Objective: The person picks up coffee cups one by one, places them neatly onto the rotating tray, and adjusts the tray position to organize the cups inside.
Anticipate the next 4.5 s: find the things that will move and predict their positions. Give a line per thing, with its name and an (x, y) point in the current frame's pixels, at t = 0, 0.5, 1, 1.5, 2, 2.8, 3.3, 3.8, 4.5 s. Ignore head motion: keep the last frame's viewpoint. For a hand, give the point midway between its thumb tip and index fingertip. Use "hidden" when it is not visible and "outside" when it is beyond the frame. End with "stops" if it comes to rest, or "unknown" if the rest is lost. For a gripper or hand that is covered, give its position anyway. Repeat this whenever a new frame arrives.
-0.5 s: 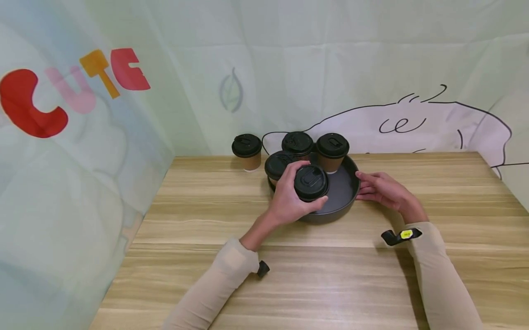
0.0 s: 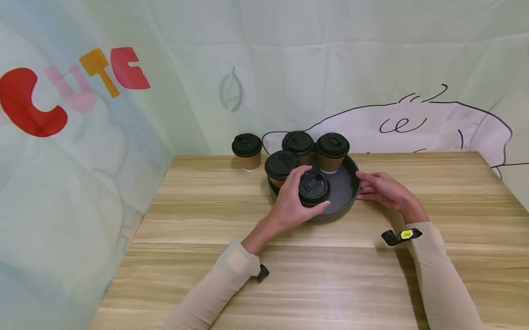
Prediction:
brown paper coffee cup with black lid: (313, 190) (313, 189) (310, 190) (309, 190) (307, 192) (307, 192) (302, 190) (299, 190) (292, 185)
brown paper coffee cup with black lid: (331, 152) (331, 152) (331, 152) (331, 152) (331, 152) (331, 152) (335, 155) (337, 156) (341, 161)
brown paper coffee cup with black lid: (298, 148) (298, 148) (298, 148) (298, 148) (298, 148) (298, 148) (301, 148) (304, 148) (311, 148)
brown paper coffee cup with black lid: (280, 170) (280, 170) (280, 170) (280, 170) (280, 170) (280, 170) (281, 167) (281, 164) (284, 158)
left hand: (309, 185) (310, 185) (307, 184) (305, 184) (283, 175) (256, 177) (261, 178) stops

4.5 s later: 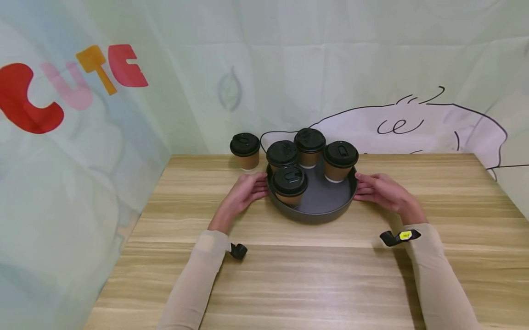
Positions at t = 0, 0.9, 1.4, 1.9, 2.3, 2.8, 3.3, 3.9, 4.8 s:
brown paper coffee cup with black lid: (290, 185) (283, 179) (281, 177) stops
brown paper coffee cup with black lid: (246, 150) (246, 150) (246, 150) (246, 150) (246, 150) (246, 150) (245, 149) (239, 145) (313, 165)
brown paper coffee cup with black lid: (339, 161) (343, 170) stops
brown paper coffee cup with black lid: (309, 148) (320, 149) stops
brown paper coffee cup with black lid: (282, 158) (289, 151) stops
left hand: (259, 176) (259, 177) (258, 176) (258, 176) (240, 171) (232, 145) (238, 142) (231, 135) (306, 156)

